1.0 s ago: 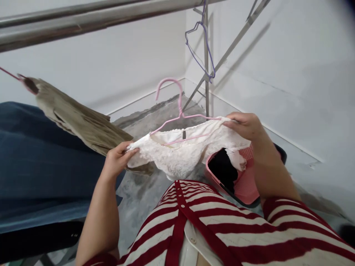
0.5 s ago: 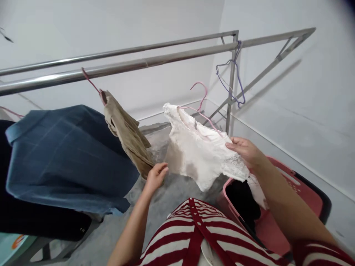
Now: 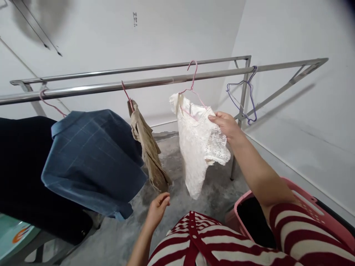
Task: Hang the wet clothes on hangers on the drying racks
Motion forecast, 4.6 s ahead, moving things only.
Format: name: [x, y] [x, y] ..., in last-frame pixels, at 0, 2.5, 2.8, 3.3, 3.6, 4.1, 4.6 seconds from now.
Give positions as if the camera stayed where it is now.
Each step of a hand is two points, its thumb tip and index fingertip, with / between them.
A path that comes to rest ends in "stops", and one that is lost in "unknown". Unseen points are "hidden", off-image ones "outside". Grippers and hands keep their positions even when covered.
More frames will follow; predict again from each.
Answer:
white lace top: [197, 144] [184, 132] stops
pink hanger: [191, 90] hidden [180, 97] stops
white knit top: hidden hidden [338, 167] [248, 150] [202, 182] [205, 182] [214, 186]
left hand: [170, 197]/[170, 195] [205, 206]/[202, 204] [205, 205]/[203, 203] [209, 177]/[208, 161] [203, 176]/[211, 168] [198, 165]/[200, 160] [186, 171]/[186, 165]

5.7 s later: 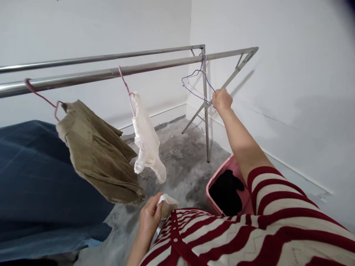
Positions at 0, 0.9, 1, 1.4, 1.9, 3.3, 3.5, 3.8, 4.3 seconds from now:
white knit top: [167, 205] [173, 175] [173, 173] [177, 162] [188, 173] [153, 180] [159, 177] [166, 172] [177, 180]
purple hanger: hidden [232, 161] [234, 170] [216, 177] hidden [159, 145] [158, 154] [163, 160] [179, 164]
left hand: [160, 202]/[165, 195] [171, 152]/[170, 152] [170, 149]/[169, 149] [174, 146]/[176, 143] [182, 166]/[185, 159] [132, 165]/[131, 163] [129, 171]/[128, 168] [130, 176]/[132, 174] [150, 180]/[151, 176]

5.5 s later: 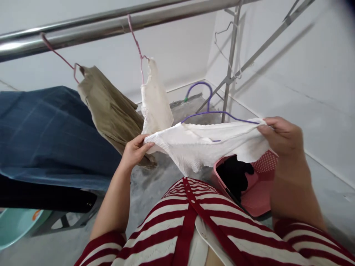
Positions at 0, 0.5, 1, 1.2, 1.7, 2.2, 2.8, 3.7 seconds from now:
white knit top: [200, 146] [210, 149] [201, 152] [200, 148] [208, 153] [230, 146] [218, 132] [190, 86]
purple hanger: [209, 118] [203, 127] [186, 134] [179, 131] [194, 133] [259, 107] [220, 89] [186, 30]
left hand: [154, 144]/[154, 138] [166, 139]/[167, 131] [169, 138]/[172, 136] [162, 137]/[165, 135] [178, 135]/[181, 134] [170, 130]/[170, 127] [176, 150]/[176, 150] [166, 169]/[166, 170]
right hand: [255, 127]/[253, 123] [252, 133]/[250, 131] [240, 141]/[239, 129] [251, 139]/[250, 136] [249, 143]/[244, 143] [304, 135]/[304, 134] [254, 117]/[252, 119] [205, 60]/[206, 70]

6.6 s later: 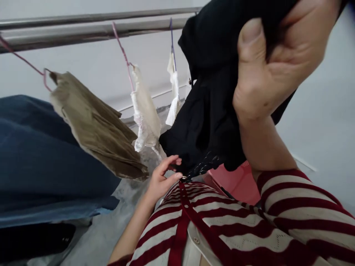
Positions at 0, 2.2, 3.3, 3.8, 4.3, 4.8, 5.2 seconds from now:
black buttoned cardigan: [216, 103] [159, 171] [157, 172] [148, 190] [147, 195] [155, 183] [154, 174]
white hanger: [206, 56] [206, 56] [206, 56] [206, 56] [210, 44] [217, 139] [188, 166]
left hand: [179, 174]/[177, 156] [155, 167]/[161, 170] [129, 167]/[128, 162] [133, 179]/[131, 172] [128, 186]/[126, 180] [133, 169]/[132, 164] [138, 163]/[138, 157]
right hand: [261, 19]/[257, 27] [163, 155]/[155, 152] [181, 162]/[177, 161] [221, 81]/[226, 73] [218, 71]/[215, 75] [225, 134]/[222, 132] [195, 162]/[191, 162]

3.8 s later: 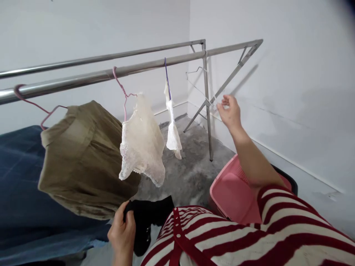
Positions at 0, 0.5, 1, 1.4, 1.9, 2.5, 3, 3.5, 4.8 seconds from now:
black buttoned cardigan: [145, 220] [143, 227] [150, 214] [149, 204] [152, 207] [150, 207] [157, 194] [160, 218] [146, 222]
white hanger: [201, 83] [202, 74] [216, 164] [186, 196] [170, 199] [176, 199] [192, 189] [182, 197] [167, 200]
left hand: [127, 209]/[127, 201] [122, 218]/[121, 210] [128, 198]/[127, 192] [134, 190]/[134, 183] [146, 194]/[148, 187] [159, 199]/[162, 190] [132, 195]/[131, 188] [158, 196]/[155, 192] [135, 216]/[128, 217]
right hand: [216, 105]/[220, 97] [212, 95]/[210, 98] [224, 158]/[222, 156] [193, 191]/[190, 189] [171, 194]/[170, 194] [177, 195]/[176, 195] [196, 184]/[195, 181] [184, 191]/[183, 190] [162, 193]/[160, 189]

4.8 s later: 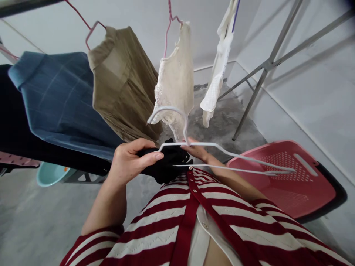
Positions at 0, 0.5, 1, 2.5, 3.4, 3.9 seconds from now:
black buttoned cardigan: [166, 163] [168, 159] [171, 142] [186, 146] [306, 114] hidden
white hanger: [194, 151] [188, 158] [163, 128] [187, 130] hidden hidden
left hand: [163, 153]/[156, 152] [157, 159]/[151, 155] [142, 141]/[139, 136] [154, 148]/[147, 132] [180, 154]/[178, 156] [178, 156]/[174, 160]
right hand: [181, 148]/[180, 144] [188, 141]/[185, 139] [202, 122]/[204, 123] [226, 132]/[225, 135] unknown

